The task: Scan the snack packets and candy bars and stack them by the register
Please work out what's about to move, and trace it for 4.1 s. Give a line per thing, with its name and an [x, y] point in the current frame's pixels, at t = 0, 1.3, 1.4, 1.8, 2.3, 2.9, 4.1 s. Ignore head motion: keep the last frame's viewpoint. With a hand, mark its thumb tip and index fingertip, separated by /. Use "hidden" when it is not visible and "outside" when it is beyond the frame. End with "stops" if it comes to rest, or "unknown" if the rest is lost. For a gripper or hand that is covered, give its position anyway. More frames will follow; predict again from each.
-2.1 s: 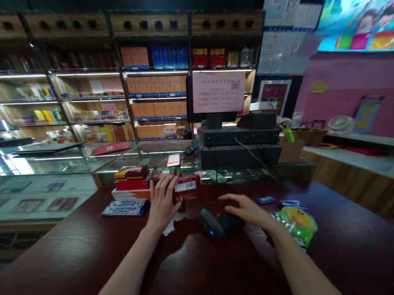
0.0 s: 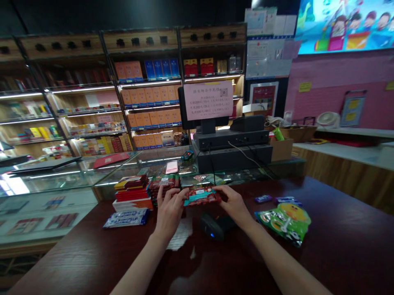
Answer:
red and teal snack packet: [201, 196] [162, 181] [161, 181] [162, 179] stops
left hand: [182, 200]/[189, 190] [146, 183]/[151, 184] [146, 182]/[152, 183] [148, 181]/[154, 179] [153, 188]/[152, 183] [153, 186]/[152, 182] [179, 195]/[185, 190]
right hand: [216, 197]/[212, 191] [171, 187]/[168, 177] [170, 186]/[168, 177] [169, 184]/[169, 178] [169, 183]/[169, 178] [169, 182]/[168, 175] [205, 196]/[201, 184]

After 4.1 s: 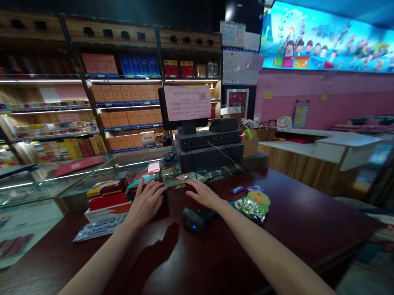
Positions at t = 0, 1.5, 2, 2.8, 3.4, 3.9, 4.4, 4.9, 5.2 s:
green packet with yellow duck: [254, 203] [258, 207] [255, 202] [248, 197] [209, 187] [186, 187] [179, 185] [180, 190] [180, 190]
left hand: [161, 194]/[167, 189] [271, 221]/[256, 192] [261, 218]/[246, 187] [242, 208]/[234, 183] [203, 198]/[199, 176] [179, 196]/[175, 184] [171, 199]/[170, 183] [166, 198]/[170, 184] [169, 198]/[166, 183]
right hand: [187, 193]/[184, 182] [251, 191]/[246, 187] [255, 192]/[249, 189] [258, 207]/[250, 185] [221, 195]/[219, 176] [194, 186]/[194, 176] [193, 180]/[194, 182] [189, 182]/[192, 188] [193, 180]/[192, 186]

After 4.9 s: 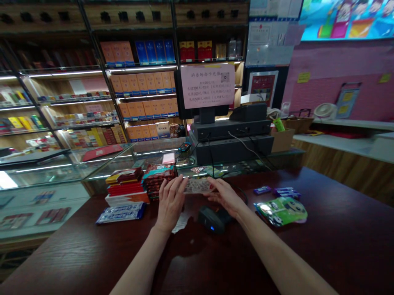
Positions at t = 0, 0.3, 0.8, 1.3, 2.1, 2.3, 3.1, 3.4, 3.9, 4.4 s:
green packet with yellow duck: [197, 186] [197, 186] [189, 185] [186, 186] stops
black handheld barcode scanner: [215, 220] [215, 220] [215, 220] [217, 218] [214, 217] [210, 211] [210, 220] [210, 220] [212, 220] [216, 225]
left hand: [181, 193]/[187, 178] [184, 194]/[182, 178] [182, 195]/[175, 180] [180, 197]/[174, 181] [178, 196]/[171, 180] stops
right hand: [207, 178]/[211, 185] [212, 176]/[211, 182] [217, 182]/[217, 180] [235, 222]/[216, 203] [225, 221]/[214, 208] [222, 216]/[210, 201] [219, 226]/[210, 212] [219, 228]/[211, 213] [220, 227]/[211, 212] [227, 237]/[215, 213]

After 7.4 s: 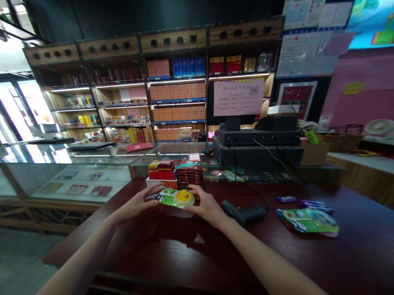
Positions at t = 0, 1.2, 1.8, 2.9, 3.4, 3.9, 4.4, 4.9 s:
green packet with yellow duck: [175, 197] [164, 211] stops
green panda packet: [309, 220] [309, 220] [309, 220] [309, 220] [299, 218] [305, 218] [302, 211] [262, 191]
left hand: [160, 201]/[163, 184] [149, 217]/[152, 201] [150, 213]/[152, 198] [229, 192]/[231, 186] [278, 212]/[275, 197] [315, 239]/[298, 205] [304, 228]/[294, 199] [256, 200]/[255, 178]
right hand: [183, 209]/[187, 187] [172, 220]/[174, 195] [173, 219]/[177, 192] [258, 199]/[252, 186] [309, 213]/[301, 197] [324, 224]/[316, 203] [324, 220]/[318, 199] [279, 199]/[278, 182]

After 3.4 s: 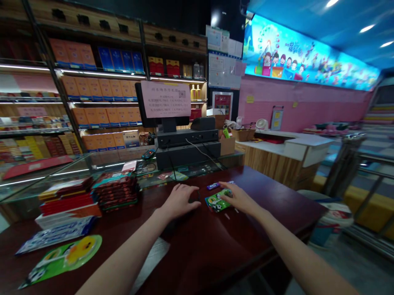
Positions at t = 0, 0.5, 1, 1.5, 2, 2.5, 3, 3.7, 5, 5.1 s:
green panda packet: [220, 201] [224, 199] [221, 194] [193, 187] [166, 190] [161, 192] [161, 191] [161, 195] [146, 193] [146, 193]
left hand: [200, 204]/[199, 190] [225, 216]/[216, 191] [219, 210]/[213, 187] [184, 199]/[183, 178] [152, 204]/[152, 183] [145, 203]/[143, 191] [147, 205]/[140, 183] [145, 206]/[140, 185] [130, 209]/[127, 189] [130, 209]/[128, 189]
right hand: [222, 195]/[218, 183] [232, 200]/[228, 185] [231, 197]/[228, 181] [202, 191]/[202, 176] [174, 193]/[175, 178] [170, 192]/[168, 181] [174, 185]/[173, 182] [171, 188]/[170, 187] [176, 226]/[167, 215] [175, 225]/[167, 213]

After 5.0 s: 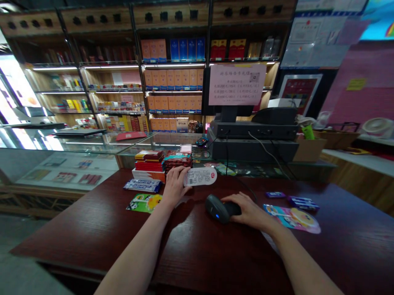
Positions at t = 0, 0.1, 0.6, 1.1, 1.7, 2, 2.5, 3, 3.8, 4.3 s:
green panda packet: [200, 176] [200, 176] [200, 175] [200, 175] [200, 175] [200, 175] [206, 176] [218, 185] [217, 180] [204, 175]
black handheld barcode scanner: [222, 209] [222, 208] [221, 199] [219, 200] [223, 206] [226, 211] stops
left hand: [189, 186]/[190, 168] [188, 185]/[190, 168] [188, 184]/[189, 167] [188, 184]/[189, 167] [189, 183]/[189, 167] [189, 183]/[189, 167] [193, 183]/[194, 168] [203, 187]/[207, 174] [199, 183]/[205, 170] [188, 179]/[189, 162]
right hand: [230, 218]/[221, 204] [229, 217]/[221, 202] [227, 208]/[221, 194] [225, 210]/[220, 197] [229, 215]/[224, 202] [233, 221]/[226, 206] [237, 188]/[232, 181] [237, 180]/[229, 187] [233, 176]/[228, 179] [221, 172]/[218, 174]

